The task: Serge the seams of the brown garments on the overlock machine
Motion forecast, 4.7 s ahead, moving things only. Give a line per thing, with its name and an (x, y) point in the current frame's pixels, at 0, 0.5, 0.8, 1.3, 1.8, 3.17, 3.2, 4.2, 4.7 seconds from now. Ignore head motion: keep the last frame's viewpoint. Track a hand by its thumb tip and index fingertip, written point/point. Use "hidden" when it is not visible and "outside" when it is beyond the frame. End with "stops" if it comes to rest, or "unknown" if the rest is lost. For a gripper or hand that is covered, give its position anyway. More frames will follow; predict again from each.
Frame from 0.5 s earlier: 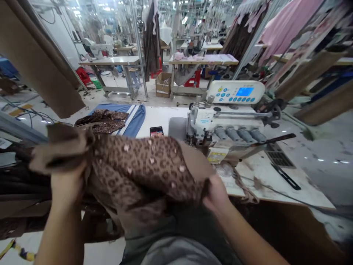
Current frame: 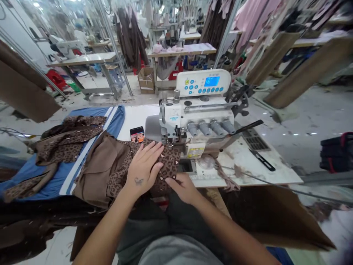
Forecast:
brown leopard-print garment: (121, 171) (133, 171) (130, 175) (127, 177) (138, 177) (153, 174) (153, 173) (150, 158) (137, 167)
left hand: (161, 164)/(167, 148) (116, 189)/(114, 184) (119, 189)/(121, 188) (128, 198)/(126, 204) (97, 201)/(88, 212) (163, 142)/(159, 143) (162, 142)/(159, 142) unknown
right hand: (166, 178)/(170, 188) (170, 208)/(168, 211) (135, 240)/(134, 198) (141, 203)/(137, 202) (150, 195)/(141, 188) (176, 196)/(185, 208) (176, 196)/(184, 207) (172, 175)/(176, 187) (170, 180)/(180, 191)

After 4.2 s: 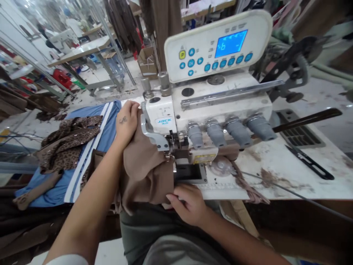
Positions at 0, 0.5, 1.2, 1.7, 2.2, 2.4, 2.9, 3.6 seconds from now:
brown leopard-print garment: (142, 169) (130, 179) (121, 179) (121, 172) (114, 164) (108, 163) (92, 170) (96, 177)
right hand: (169, 195)/(176, 206) (167, 200)/(182, 210) (163, 221)/(186, 235) (166, 202)/(184, 215) (165, 215)/(182, 225) (165, 210)/(183, 224) (165, 188)/(182, 201) (169, 187)/(167, 190)

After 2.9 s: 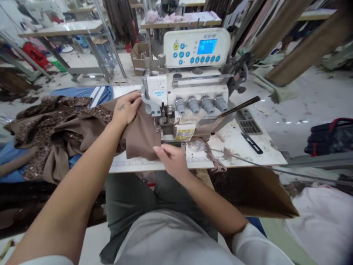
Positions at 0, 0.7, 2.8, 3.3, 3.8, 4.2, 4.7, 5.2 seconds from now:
brown leopard-print garment: (94, 132) (99, 136) (109, 149) (140, 172) (132, 170) (129, 170) (142, 174) (145, 175)
left hand: (143, 99)/(146, 99) (152, 140)/(152, 128) (136, 194)/(137, 188) (120, 140)/(133, 133) (106, 193)/(108, 161) (113, 136)/(115, 127) (135, 130)/(136, 131) (150, 134)/(150, 132)
right hand: (156, 150)/(168, 162) (159, 148)/(157, 155) (163, 153)/(160, 152) unknown

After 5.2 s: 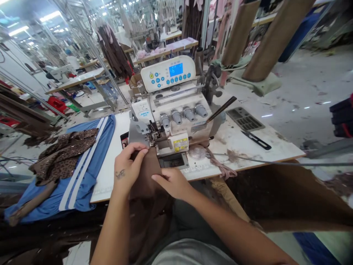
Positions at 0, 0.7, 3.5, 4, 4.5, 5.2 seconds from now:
brown leopard-print garment: (146, 193) (144, 169) (126, 192) (131, 164) (124, 159) (136, 167)
left hand: (145, 150)/(145, 148) (145, 136)/(145, 134) unknown
right hand: (154, 175)/(163, 183) (155, 176)/(169, 186) (160, 195)/(172, 205) (154, 152)/(162, 165) (152, 184)/(147, 185) (152, 175)/(162, 186)

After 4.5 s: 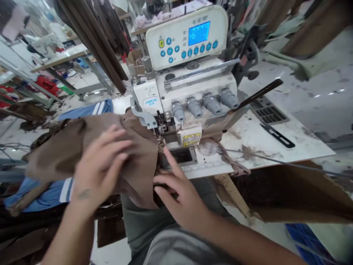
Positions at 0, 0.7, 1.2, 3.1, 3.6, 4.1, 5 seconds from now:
brown leopard-print garment: (124, 158) (139, 166) (141, 172) (128, 162) (119, 155) (132, 147) (135, 148)
left hand: (127, 153)/(129, 141) (149, 147)/(151, 146) (154, 148)/(157, 146) (98, 191)/(99, 181) unknown
right hand: (158, 187)/(153, 187) (158, 176)/(170, 189) (159, 173)/(176, 182) (162, 182)/(179, 193) (158, 168)/(174, 179) (158, 179)/(172, 191) (161, 164)/(171, 177)

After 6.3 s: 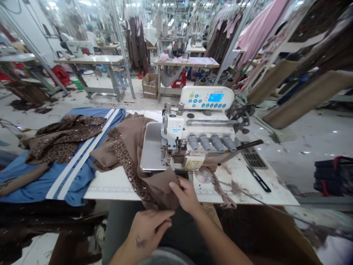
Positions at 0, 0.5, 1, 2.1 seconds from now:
brown leopard-print garment: (135, 158) (179, 219) (154, 224) (147, 198)
left hand: (164, 213)/(168, 207) (163, 211)/(160, 193) (142, 230)/(148, 199) (151, 161)/(151, 161)

